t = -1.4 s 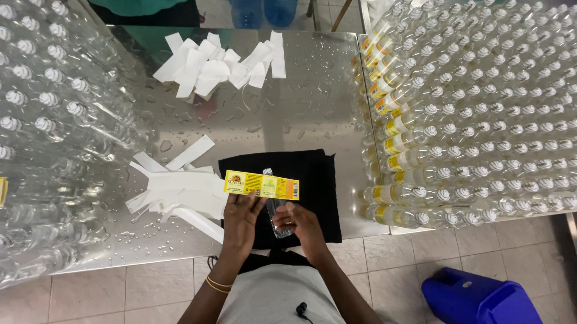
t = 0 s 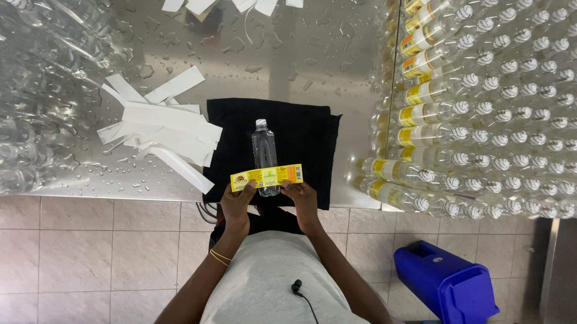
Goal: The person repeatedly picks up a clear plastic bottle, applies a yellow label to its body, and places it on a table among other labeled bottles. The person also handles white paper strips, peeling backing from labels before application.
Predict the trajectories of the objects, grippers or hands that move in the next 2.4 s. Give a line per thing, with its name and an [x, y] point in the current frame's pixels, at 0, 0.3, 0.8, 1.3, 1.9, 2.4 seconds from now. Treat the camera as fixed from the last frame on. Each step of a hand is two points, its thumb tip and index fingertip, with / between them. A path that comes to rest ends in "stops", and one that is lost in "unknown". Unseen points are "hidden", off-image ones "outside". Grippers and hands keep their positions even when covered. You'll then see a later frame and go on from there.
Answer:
clear plastic bottle: [265, 157] [265, 157] [265, 157] [252, 157] [234, 169] [228, 165]
yellow label: [267, 177] [266, 178] [268, 176] [266, 176] [257, 185] [248, 184]
left hand: [255, 182]/[245, 180] [255, 182]/[244, 179] [259, 179]/[244, 175] [230, 168]/[229, 157] [227, 155]/[220, 143] [218, 158]/[202, 132]
right hand: [281, 181]/[283, 178] [281, 181]/[283, 179] [274, 181]/[282, 178] [266, 196]/[290, 171] [251, 200]/[264, 164] [272, 179]/[265, 159]

